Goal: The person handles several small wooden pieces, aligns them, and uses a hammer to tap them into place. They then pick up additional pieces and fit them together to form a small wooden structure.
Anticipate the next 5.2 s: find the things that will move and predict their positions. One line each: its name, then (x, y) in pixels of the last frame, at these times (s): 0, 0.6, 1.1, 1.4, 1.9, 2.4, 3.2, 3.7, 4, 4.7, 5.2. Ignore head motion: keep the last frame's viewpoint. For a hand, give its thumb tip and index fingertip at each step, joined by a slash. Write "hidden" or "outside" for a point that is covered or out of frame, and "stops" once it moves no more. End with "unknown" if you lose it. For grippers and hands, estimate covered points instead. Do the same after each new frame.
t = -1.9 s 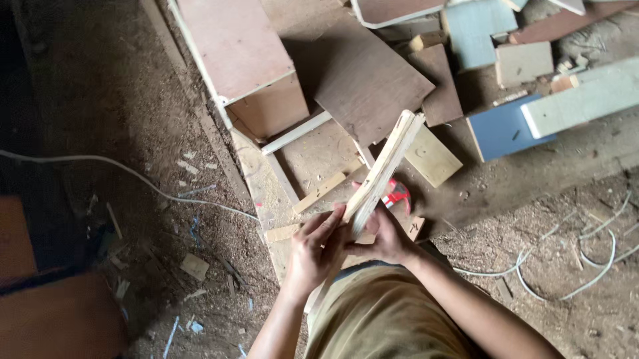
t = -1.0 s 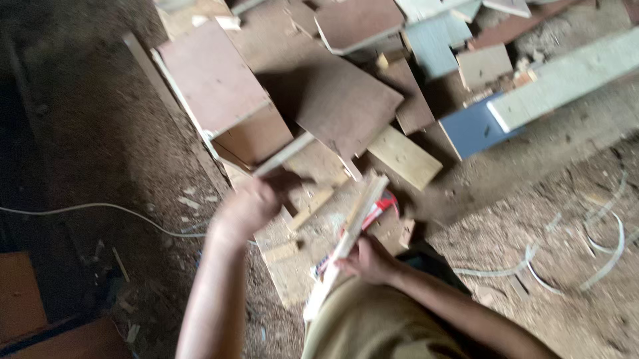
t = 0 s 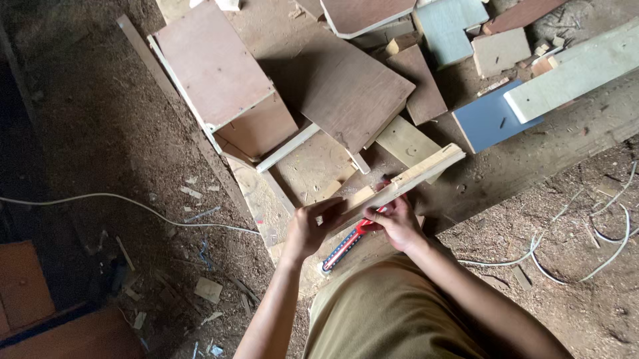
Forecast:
long notched wooden strip: (384, 195) (380, 200) (388, 199) (385, 206) (379, 202) (384, 212) (405, 156) (418, 171) (424, 157) (409, 163) (432, 195)
short reddish wooden stick: (349, 203) (338, 195) (339, 200) stops
pale yellow wooden board: (407, 145) (407, 145) (407, 145) (407, 145) (407, 145) (407, 145) (407, 145) (407, 169) (415, 175) stops
left hand: (341, 213)/(342, 199) (326, 206)/(327, 193) (317, 235)/(302, 204) (341, 239)/(333, 207) (323, 228)/(331, 220) (346, 238)/(347, 234) (383, 205)/(372, 195) (394, 206)/(386, 192) (394, 192)/(388, 179) (375, 211)/(369, 192) (378, 229)/(380, 216)
right hand: (370, 213)/(377, 187) (373, 206)/(374, 189) (383, 201)/(384, 196) (377, 208)/(381, 204) (392, 223)/(383, 219) (448, 217)/(454, 200) (418, 187)/(425, 138) (418, 213)/(419, 173) (441, 208)/(432, 183) (447, 194)/(440, 184) (456, 191)/(453, 169)

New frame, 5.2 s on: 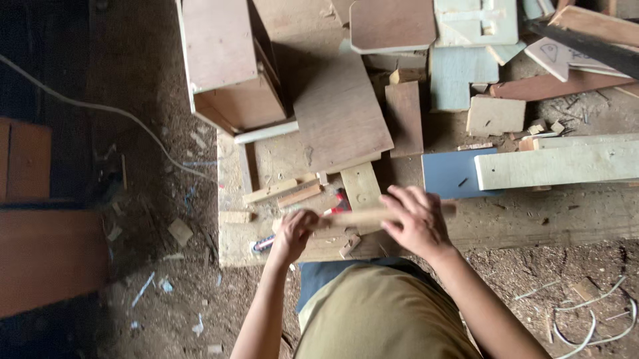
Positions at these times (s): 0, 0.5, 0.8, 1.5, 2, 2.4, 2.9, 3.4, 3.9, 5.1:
long notched wooden strip: (364, 216) (378, 225) (390, 205) (369, 168) (362, 159) (367, 152) (361, 189) (294, 167) (295, 171) (366, 182)
brown rectangular board with end block: (404, 118) (404, 118) (404, 118) (404, 118) (430, 122) (441, 182) (370, 227) (346, 223) (351, 226) (372, 205)
left hand: (311, 228)/(315, 217) (326, 234)/(334, 214) (351, 233)/(345, 219) (347, 221)/(334, 212) (341, 218)/(330, 207) (320, 201)/(315, 184) (315, 223)/(305, 196) (290, 204)/(291, 203) (298, 203)/(295, 209) (342, 225)/(340, 209)
right hand: (384, 221)/(387, 200) (404, 234)/(405, 221) (416, 209)/(421, 195) (387, 154)/(422, 110) (428, 152)/(453, 123) (470, 219)/(474, 187) (416, 243)/(395, 223) (388, 243)/(377, 209) (374, 262)/(378, 220) (382, 239)/(394, 209)

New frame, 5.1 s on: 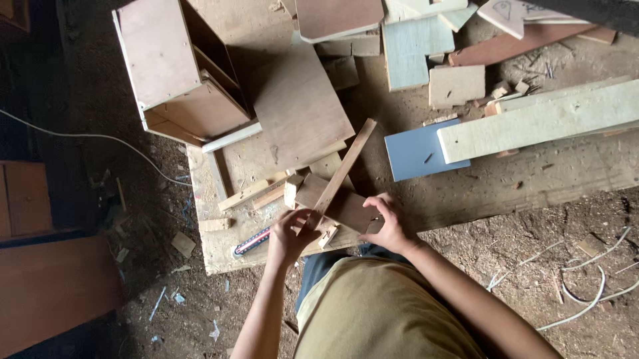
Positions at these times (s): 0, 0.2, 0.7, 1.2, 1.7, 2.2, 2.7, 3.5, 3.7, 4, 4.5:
long notched wooden strip: (336, 181) (338, 185) (341, 204) (344, 192) (343, 190) (349, 191) (388, 202) (553, 147) (549, 146) (542, 161) (501, 155)
left hand: (316, 227)/(313, 211) (307, 224)/(309, 212) (279, 213)/(281, 204) (303, 186)/(305, 175) (301, 185)/(304, 177) (293, 189)/(298, 180) (329, 197)/(334, 187) (540, 102)/(549, 101) (530, 95)/(541, 99) (528, 122)/(541, 106) (504, 181)/(501, 115)
right hand: (359, 236)/(366, 204) (363, 229)/(373, 201) (382, 219)/(413, 174) (408, 196)/(421, 190) (408, 198)/(423, 189) (404, 225)/(447, 210) (452, 233)/(494, 224) (616, 212)/(608, 207) (605, 216)/(589, 201) (589, 232)/(567, 212) (557, 217)/(553, 202)

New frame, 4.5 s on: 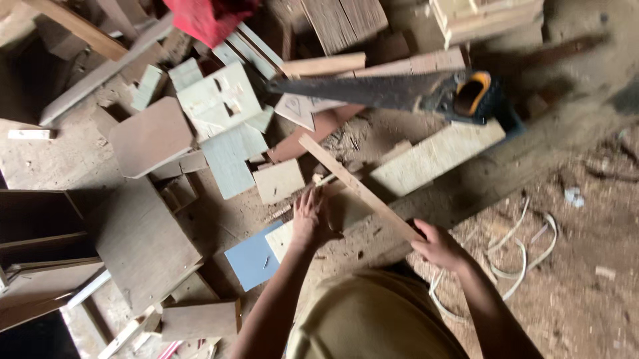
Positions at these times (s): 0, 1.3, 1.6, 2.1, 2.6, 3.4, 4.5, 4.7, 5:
long notched wooden strip: (364, 192) (346, 190) (320, 193) (267, 176) (249, 168) (239, 193) (241, 253) (243, 267) (237, 263)
brown board with cut corners and cleats: (151, 137) (151, 137) (151, 137) (151, 137) (160, 129) (222, 263) outside outside outside
left hand: (344, 239)/(323, 183) (322, 230)/(307, 204) (250, 206)/(250, 201) (202, 166)/(203, 163) (184, 150)/(188, 150) (227, 270)/(235, 257) (194, 349)/(224, 332) outside/(192, 339) outside/(175, 332)
right hand: (416, 243)/(419, 223) (386, 242)/(391, 241) (358, 247)/(362, 246) (297, 235)/(306, 235) (282, 223)/(291, 223) (284, 266)/(285, 249) (273, 299)/(284, 296) (272, 311)/(284, 307) (269, 311)/(277, 308)

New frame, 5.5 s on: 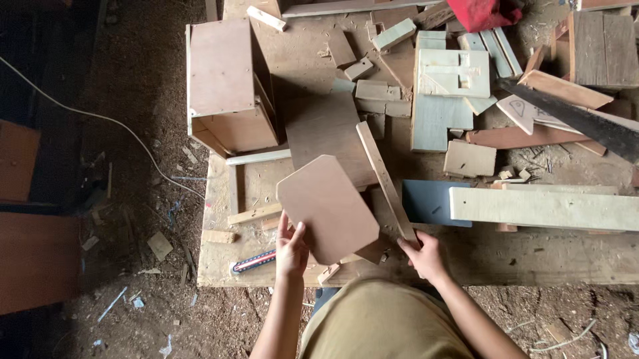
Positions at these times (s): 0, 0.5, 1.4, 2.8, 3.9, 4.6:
long notched wooden strip: (387, 185) (388, 186) (382, 186) (384, 195) (365, 200) (342, 214)
brown board with cut corners and cleats: (327, 209) (350, 216) (363, 225) (334, 218) (301, 188) (281, 168)
left hand: (304, 223)/(294, 204) (320, 220)/(317, 202) (320, 233)/(322, 213) (300, 245)/(290, 218) (277, 221)/(268, 197) (255, 207)/(238, 178)
right hand: (399, 240)/(402, 237) (403, 232)/(410, 220) (392, 232)/(389, 227) (392, 243)/(398, 226) (404, 257)/(409, 238) (404, 266)/(397, 246)

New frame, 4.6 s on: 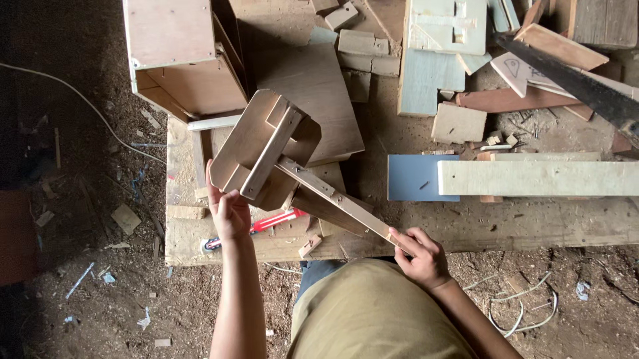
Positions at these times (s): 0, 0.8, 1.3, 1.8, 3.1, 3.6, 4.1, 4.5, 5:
long notched wooden strip: (334, 196) (343, 185) (336, 183) (325, 179) (334, 179) (343, 193) (333, 195) (334, 195) (340, 196)
brown board with cut corners and cleats: (265, 150) (324, 188) (330, 191) (320, 195) (331, 207) stops
left hand: (236, 194)/(212, 160) (293, 216)/(278, 185) (296, 212)/(280, 196) (308, 225)/(280, 202) (337, 249)/(333, 230) (333, 243)/(328, 230) (328, 240)/(320, 236) (328, 239)/(323, 230) (330, 240)/(330, 227)
right hand: (400, 247)/(393, 228) (372, 224)/(374, 235) (366, 233)/(377, 205) (365, 226)/(369, 203) (357, 231)/(367, 211) (358, 239)/(367, 217) (346, 244)/(358, 220) (345, 247)/(358, 222) (349, 247)/(362, 224)

